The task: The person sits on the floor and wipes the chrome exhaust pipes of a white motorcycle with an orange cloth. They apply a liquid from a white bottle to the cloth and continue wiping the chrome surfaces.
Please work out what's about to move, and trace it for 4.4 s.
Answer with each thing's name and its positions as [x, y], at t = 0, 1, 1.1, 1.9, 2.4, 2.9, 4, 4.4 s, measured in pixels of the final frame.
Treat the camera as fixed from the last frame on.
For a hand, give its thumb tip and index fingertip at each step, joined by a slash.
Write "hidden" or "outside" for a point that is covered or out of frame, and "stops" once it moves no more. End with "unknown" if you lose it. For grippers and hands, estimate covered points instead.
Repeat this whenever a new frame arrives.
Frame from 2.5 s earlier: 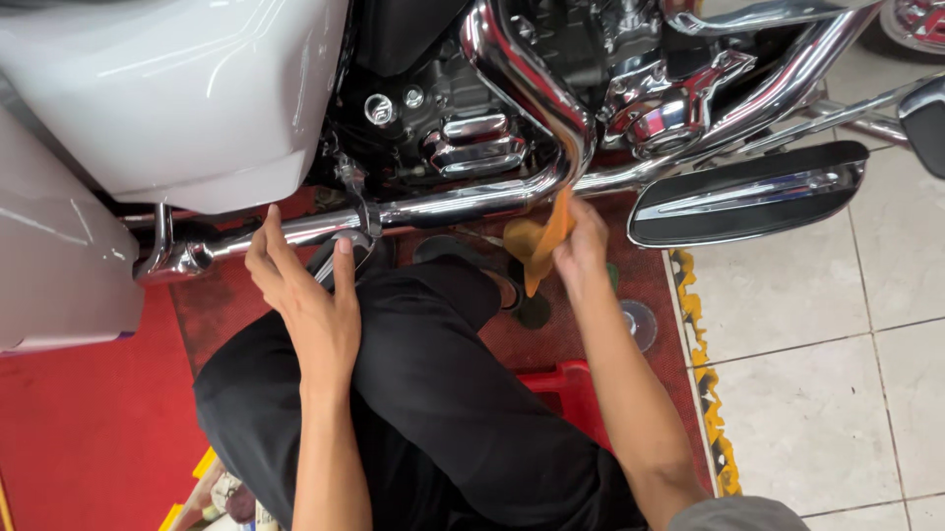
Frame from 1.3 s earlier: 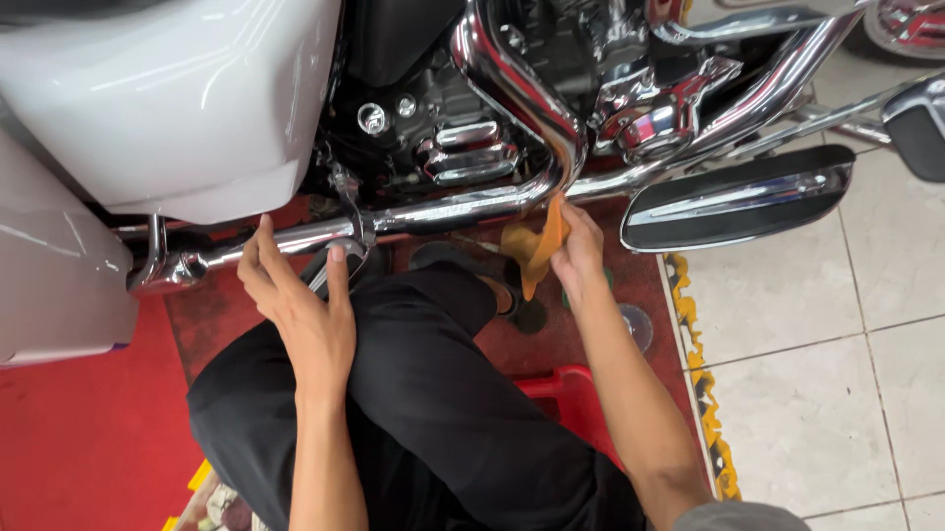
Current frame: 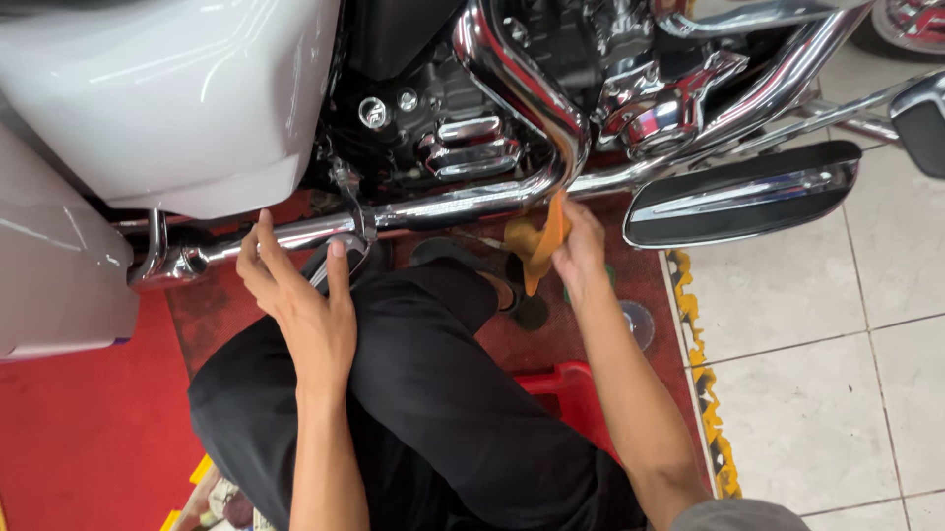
orange cloth: [542, 240] [542, 238] [542, 240] [544, 240] [543, 239] [545, 238] [509, 307] [491, 343]
left hand: [340, 247]/[262, 214] [338, 246]/[259, 212] [338, 246]/[259, 212] [337, 245]/[258, 213] [336, 246]/[255, 212] [334, 245]/[253, 213] outside [516, 296]/[509, 283]

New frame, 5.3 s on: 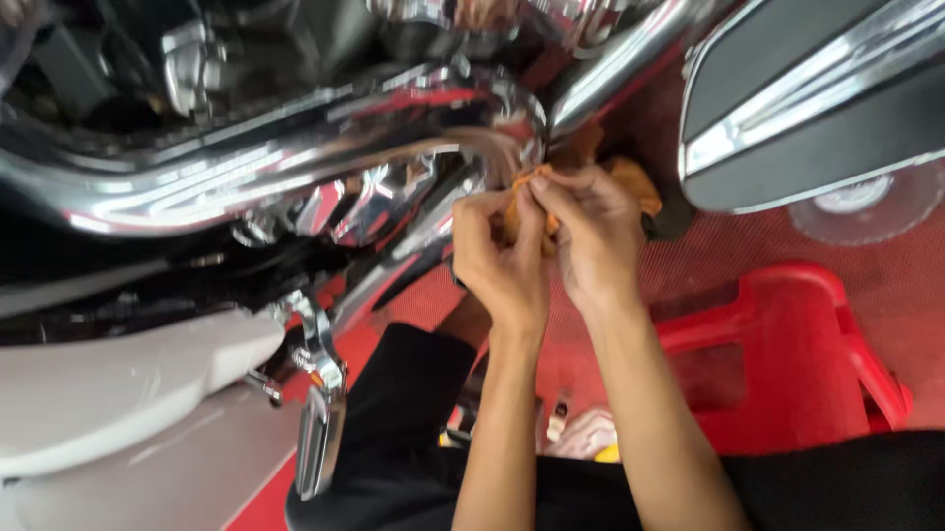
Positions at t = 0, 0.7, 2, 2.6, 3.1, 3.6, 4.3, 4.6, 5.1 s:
orange cloth: [532, 204] [534, 185] [533, 234] [529, 237] [532, 237] [531, 246] [534, 238] [543, 225] [539, 243]
left hand: [531, 188]/[516, 201] [522, 183]/[509, 209] [506, 192]/[499, 221] [499, 204]/[498, 230] [504, 202]/[499, 227] [497, 206]/[495, 233] [504, 203]/[497, 231] stops
right hand: [544, 180]/[553, 179] [542, 168]/[543, 166] [524, 190]/[521, 186] [524, 192]/[521, 186] [525, 191]/[523, 185] [520, 195]/[518, 188] [530, 187]/[529, 188] [538, 184]/[539, 180] [530, 189]/[536, 197]

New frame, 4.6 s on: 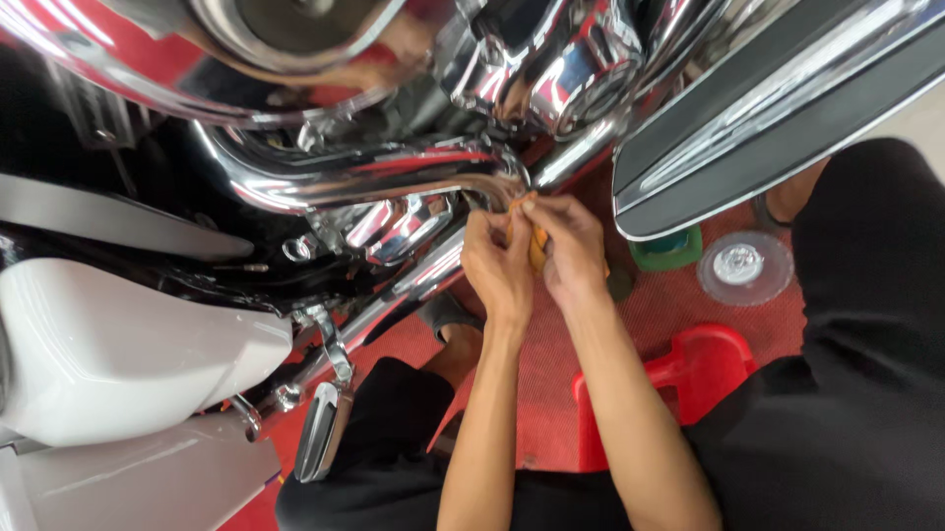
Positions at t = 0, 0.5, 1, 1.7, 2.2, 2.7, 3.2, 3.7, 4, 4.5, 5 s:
orange cloth: [536, 236] [533, 249] [529, 249] [530, 255] [536, 244] [530, 253] [529, 256] [526, 247] [526, 248] stops
right hand: [532, 212]/[533, 210] [527, 214]/[531, 220] [524, 216]/[525, 222] [525, 216]/[527, 220] [528, 214]/[529, 217] [526, 216]/[526, 218] [522, 216]/[522, 220] [522, 219]/[521, 222] stops

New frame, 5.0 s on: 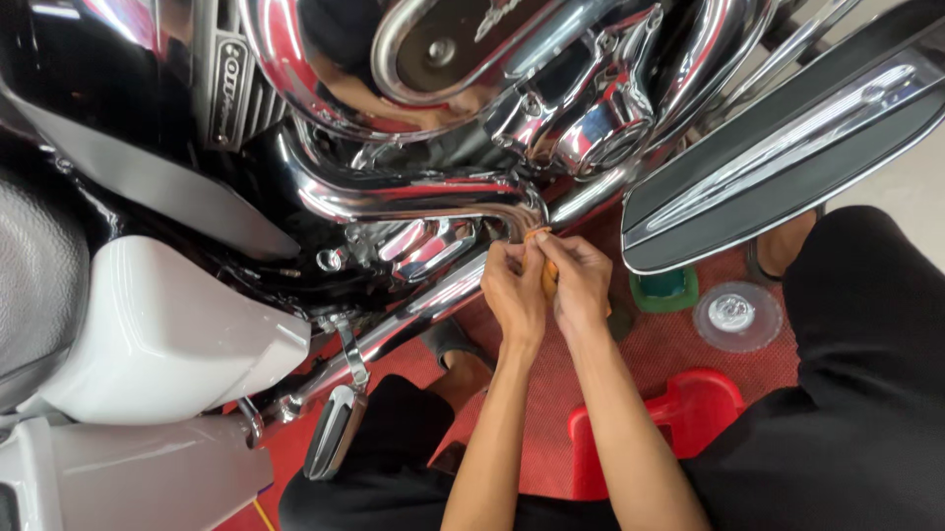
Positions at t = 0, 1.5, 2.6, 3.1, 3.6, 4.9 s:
orange cloth: [548, 271] [547, 273] [545, 284] [547, 278] [544, 283] [535, 331]
left hand: [533, 243]/[528, 260] [532, 246]/[526, 265] [532, 248]/[525, 268] [532, 253]/[525, 271] [529, 255]/[524, 275] [545, 277]/[517, 296]
right hand: [545, 242]/[545, 248] [544, 244]/[544, 248] [544, 247]/[545, 252] [541, 248]/[541, 253] [540, 250]/[539, 257] [532, 267]/[517, 265]

